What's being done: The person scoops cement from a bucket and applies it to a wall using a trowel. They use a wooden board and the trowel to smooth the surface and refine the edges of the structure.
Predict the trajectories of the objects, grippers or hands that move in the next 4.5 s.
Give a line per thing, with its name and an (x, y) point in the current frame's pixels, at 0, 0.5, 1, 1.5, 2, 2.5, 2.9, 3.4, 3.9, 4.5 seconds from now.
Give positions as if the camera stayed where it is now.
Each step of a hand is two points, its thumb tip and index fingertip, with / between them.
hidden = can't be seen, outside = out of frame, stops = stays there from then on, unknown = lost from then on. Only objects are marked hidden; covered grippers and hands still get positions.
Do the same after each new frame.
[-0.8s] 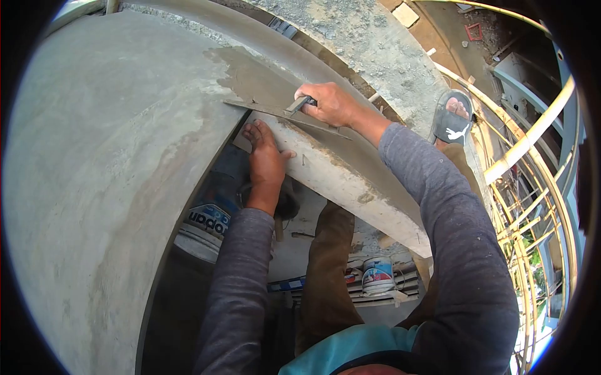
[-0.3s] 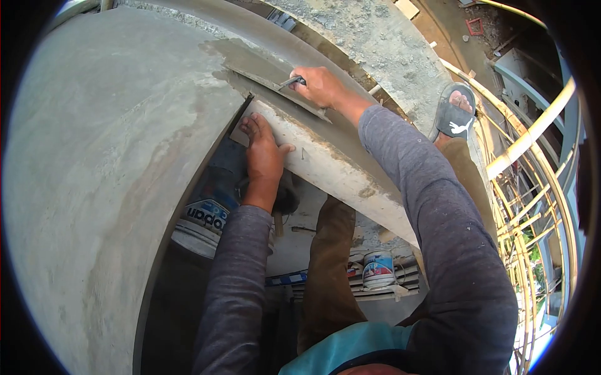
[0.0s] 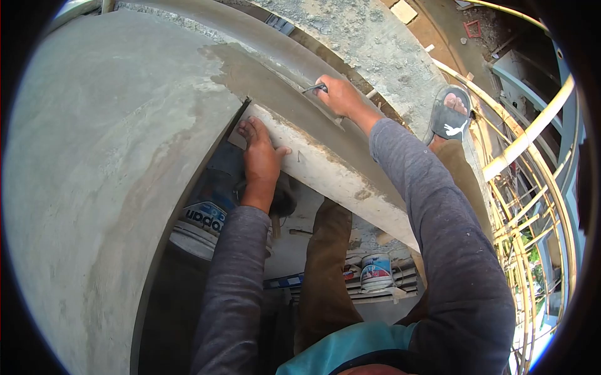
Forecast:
metal finishing trowel: (304, 95) (321, 112) (344, 132) (304, 111) (282, 100) (289, 98) (319, 120) (283, 104) (288, 102) (396, 196)
right hand: (314, 90)/(317, 84) (329, 109)/(329, 103) (356, 122)/(354, 116) (326, 110)/(322, 100) (302, 99)/(299, 90) (305, 95)/(302, 86) (338, 116)/(330, 105) (306, 102)/(303, 92) (306, 98)/(303, 86) (400, 194)/(396, 189)

